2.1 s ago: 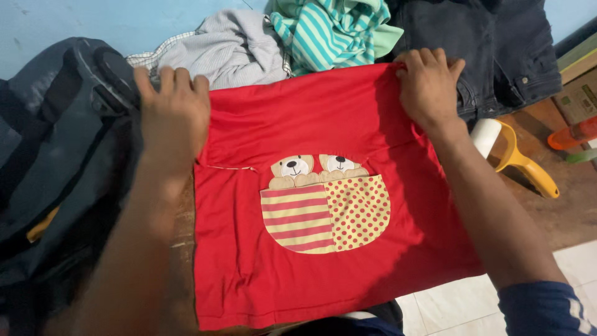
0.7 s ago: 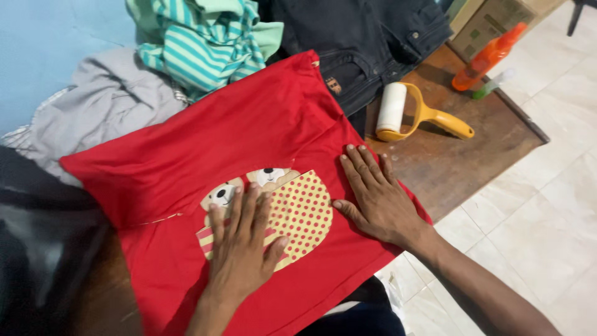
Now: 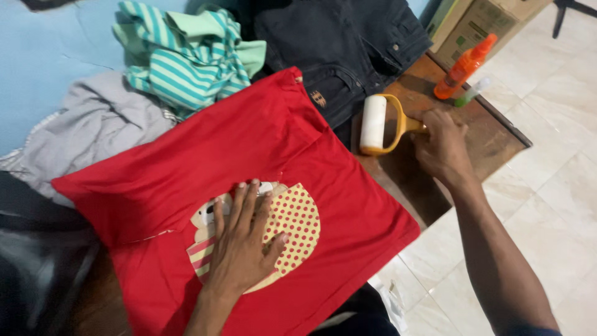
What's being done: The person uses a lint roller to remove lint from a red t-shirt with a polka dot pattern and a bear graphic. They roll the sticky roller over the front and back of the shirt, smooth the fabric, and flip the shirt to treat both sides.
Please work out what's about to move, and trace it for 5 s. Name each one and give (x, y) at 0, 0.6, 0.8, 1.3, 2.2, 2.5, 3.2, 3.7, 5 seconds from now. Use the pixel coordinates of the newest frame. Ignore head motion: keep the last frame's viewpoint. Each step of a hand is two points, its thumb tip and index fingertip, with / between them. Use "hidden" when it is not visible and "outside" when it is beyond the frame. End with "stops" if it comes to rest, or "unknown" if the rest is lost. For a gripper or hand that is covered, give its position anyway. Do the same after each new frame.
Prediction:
lint roller with yellow handle: (397, 124) (343, 161) (358, 152) (364, 140) (360, 150) (350, 151) (320, 182) (355, 159) (324, 186)
left hand: (283, 236)/(266, 193) (287, 236)/(266, 193) (285, 236)/(266, 194) (283, 235)/(265, 193) (284, 236)/(266, 193) (284, 235)/(267, 193) (282, 237)/(266, 194) (282, 236)/(266, 194) (274, 245)/(254, 199)
right hand: (410, 133)/(408, 113) (357, 152)/(352, 147) (369, 140)/(365, 133) (373, 133)/(370, 122) (363, 135)/(358, 134) (360, 141)/(355, 136) (335, 179)/(330, 167) (367, 158)/(359, 149) (342, 185)/(330, 174)

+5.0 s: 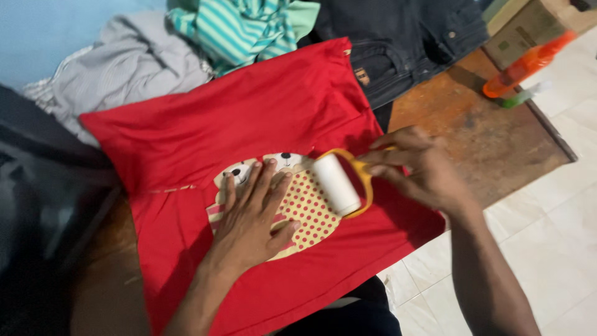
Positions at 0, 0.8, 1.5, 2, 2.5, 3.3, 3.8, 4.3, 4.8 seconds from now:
lint roller with yellow handle: (359, 174) (345, 160) (308, 176) (316, 175) (323, 208) (280, 225) (272, 214) (255, 203) (237, 198)
left hand: (296, 224)/(283, 174) (262, 237)/(259, 200) (244, 233)/(246, 207) (236, 229)/(241, 216) (232, 231)/(239, 213) (193, 267)/(168, 223) (174, 266)/(163, 235) (175, 271)/(161, 242) (145, 273)/(131, 249)
right hand: (378, 176)/(367, 162) (357, 157)/(349, 146) (350, 177)/(317, 170) (350, 172)/(324, 165) (361, 207)/(332, 199) (298, 235)/(287, 222) (290, 227)/(279, 208) (278, 218)/(262, 199) (278, 200)/(244, 190)

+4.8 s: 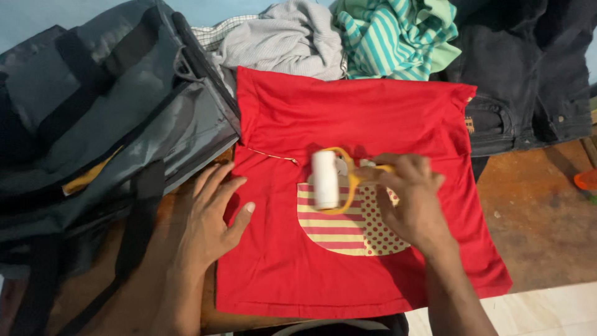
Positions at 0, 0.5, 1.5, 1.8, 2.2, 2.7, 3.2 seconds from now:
lint roller with yellow handle: (350, 178) (349, 186) (283, 184) (296, 182) (295, 180) (290, 184) (286, 184)
left hand: (253, 206)/(244, 181) (240, 200)/(240, 177) (236, 180)/(229, 141) (231, 185)/(228, 143) (219, 186)/(228, 149) (232, 180)/(236, 157) (234, 187)/(236, 156)
right hand: (385, 195)/(362, 174) (388, 196)/(364, 179) (329, 197)/(294, 180) (345, 195)/(305, 176) (334, 187)/(297, 176) (325, 191)/(292, 177) (324, 191)/(289, 178)

